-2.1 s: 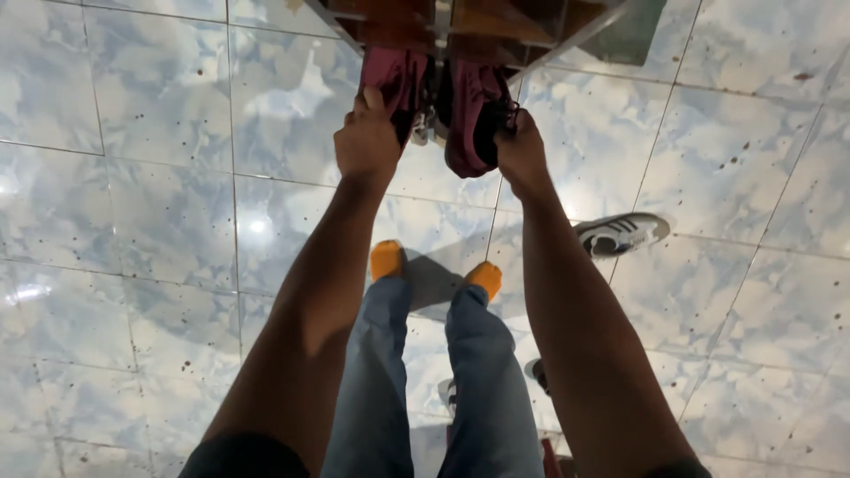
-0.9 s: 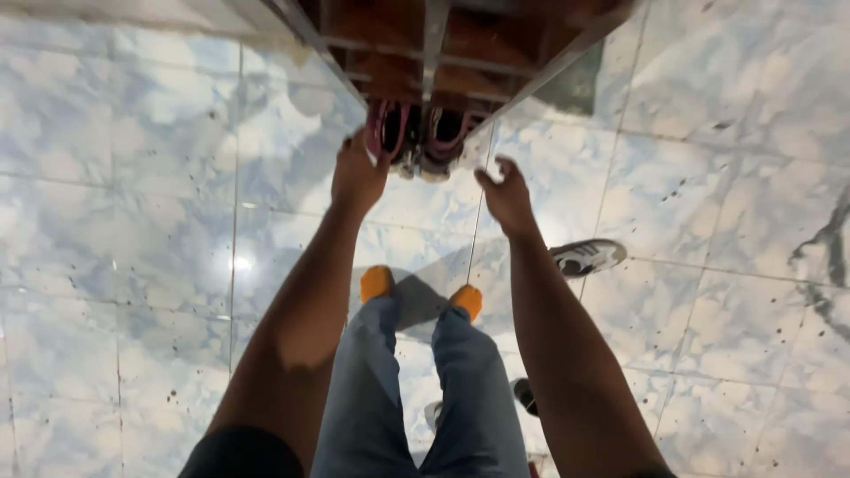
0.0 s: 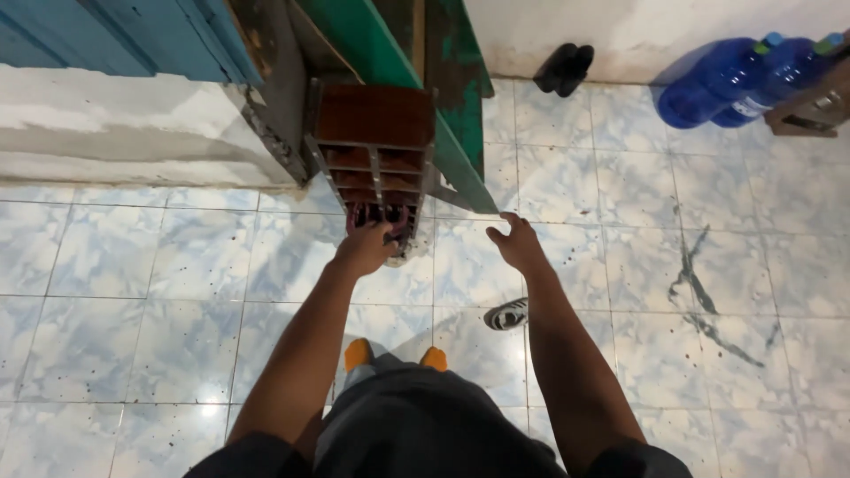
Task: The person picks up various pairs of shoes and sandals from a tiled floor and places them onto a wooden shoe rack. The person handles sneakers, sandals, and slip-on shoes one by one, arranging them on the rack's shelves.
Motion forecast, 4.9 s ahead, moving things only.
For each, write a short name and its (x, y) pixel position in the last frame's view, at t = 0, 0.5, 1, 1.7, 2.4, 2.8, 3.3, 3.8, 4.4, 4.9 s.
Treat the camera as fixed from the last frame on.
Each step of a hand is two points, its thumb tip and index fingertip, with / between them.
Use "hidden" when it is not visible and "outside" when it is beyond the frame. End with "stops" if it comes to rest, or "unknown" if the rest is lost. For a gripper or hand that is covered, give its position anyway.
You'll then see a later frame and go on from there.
left hand: (396, 245)/(391, 229) (452, 218)/(445, 203) (486, 207)/(487, 190) (506, 280)/(520, 271) (446, 462)/(466, 456) outside outside outside (533, 460)/(536, 447) (513, 438)/(515, 436)
right hand: (486, 232)/(500, 216) (549, 241)/(563, 227) (583, 252)/(603, 247) (543, 398)/(561, 413) outside outside outside outside (516, 468)/(515, 474) (518, 463)/(520, 463)

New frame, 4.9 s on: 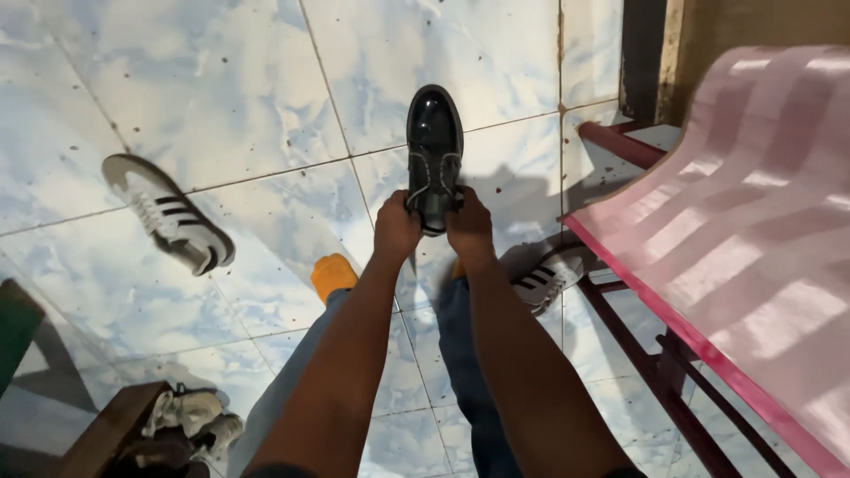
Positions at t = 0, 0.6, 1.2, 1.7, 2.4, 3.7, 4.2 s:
glossy black lace-up shoe: (434, 154) (348, 244) (278, 458) (289, 440) (298, 410) (306, 420) (306, 420)
left hand: (412, 211)/(410, 197) (345, 339)/(342, 317) outside outside (320, 450)/(316, 435) outside outside
right hand: (453, 212)/(457, 189) (403, 311)/(392, 274) outside (304, 473)/(294, 450) (321, 444)/(307, 414) outside outside

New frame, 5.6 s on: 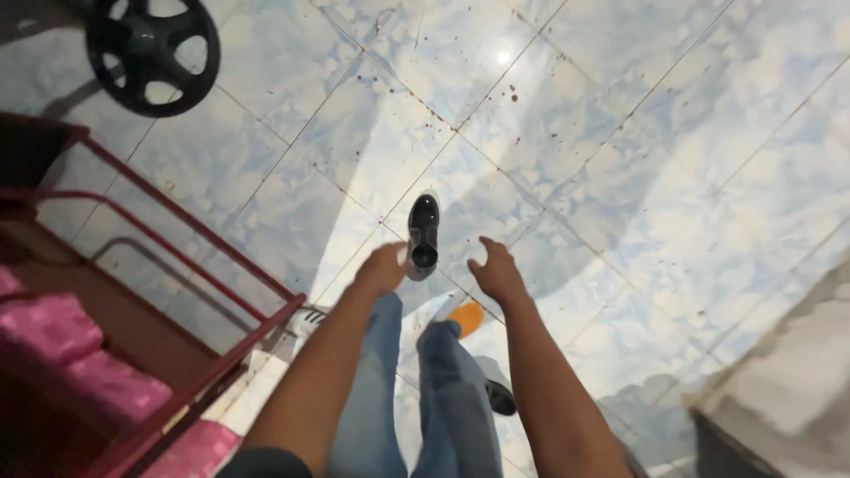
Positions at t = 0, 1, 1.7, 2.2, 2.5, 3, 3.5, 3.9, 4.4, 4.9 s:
glossy black lace-up shoe: (498, 397) (498, 397) (498, 397) (498, 397) (498, 397) (498, 397) (498, 397) (499, 399) (518, 437) outside
glossy black lace-up shoe: (424, 232) (426, 224) (469, 186) (555, 261) (599, 350) (583, 443) (550, 413) (539, 391) (546, 415) outside
left hand: (411, 260)/(407, 244) (418, 244)/(418, 224) (451, 203)/(461, 178) (523, 270)/(536, 243) (567, 340)/(586, 331) (569, 431)/(577, 424) (545, 407)/(550, 396) (533, 380)/(541, 376) (539, 400)/(550, 398) outside
right hand: (470, 262)/(481, 239) (432, 246)/(439, 232) (466, 216)/(479, 196) (536, 292)/(558, 278) (583, 365)/(587, 367) (547, 474)/(533, 472) (491, 432)/(484, 436) (479, 391)/(475, 398) (497, 441)/(497, 437) outside

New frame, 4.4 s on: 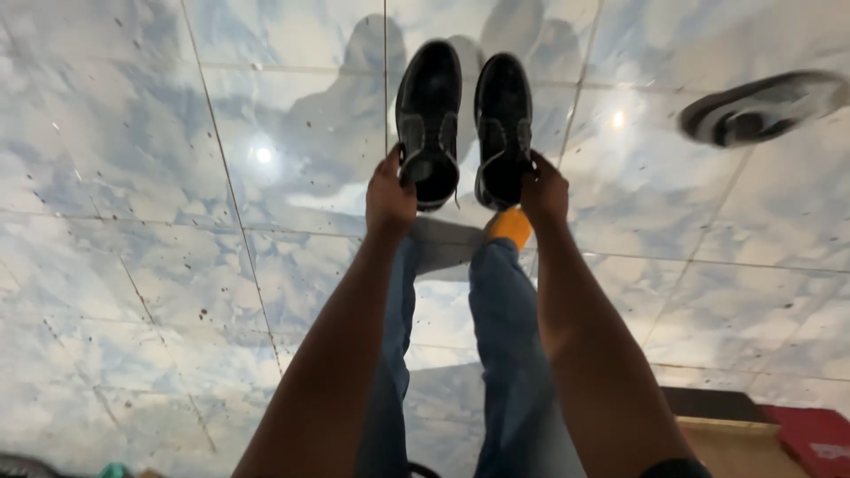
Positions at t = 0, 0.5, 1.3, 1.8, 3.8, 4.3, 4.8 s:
glossy black lace-up shoe: (503, 130) (640, 76) outside outside outside hidden hidden
glossy black lace-up shoe: (429, 123) (463, 39) outside outside hidden hidden hidden
left hand: (406, 175)/(398, 143) (415, 148)/(389, 87) outside unknown
right hand: (528, 163)/(529, 149) (688, 163)/(689, 114) outside outside outside outside unknown

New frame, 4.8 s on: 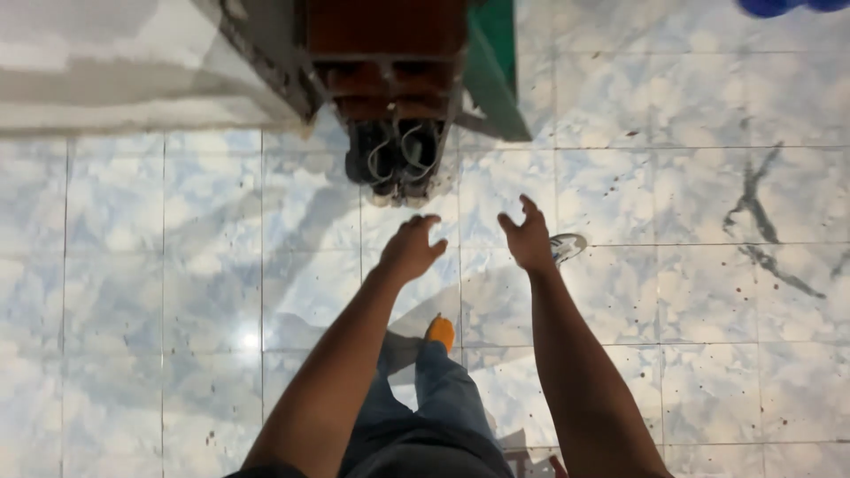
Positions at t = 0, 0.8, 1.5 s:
left hand: (443, 243)/(437, 221) (462, 243)/(471, 220) (540, 331)/(548, 312)
right hand: (499, 215)/(521, 198) (528, 280)/(555, 280) (579, 405)/(598, 415)

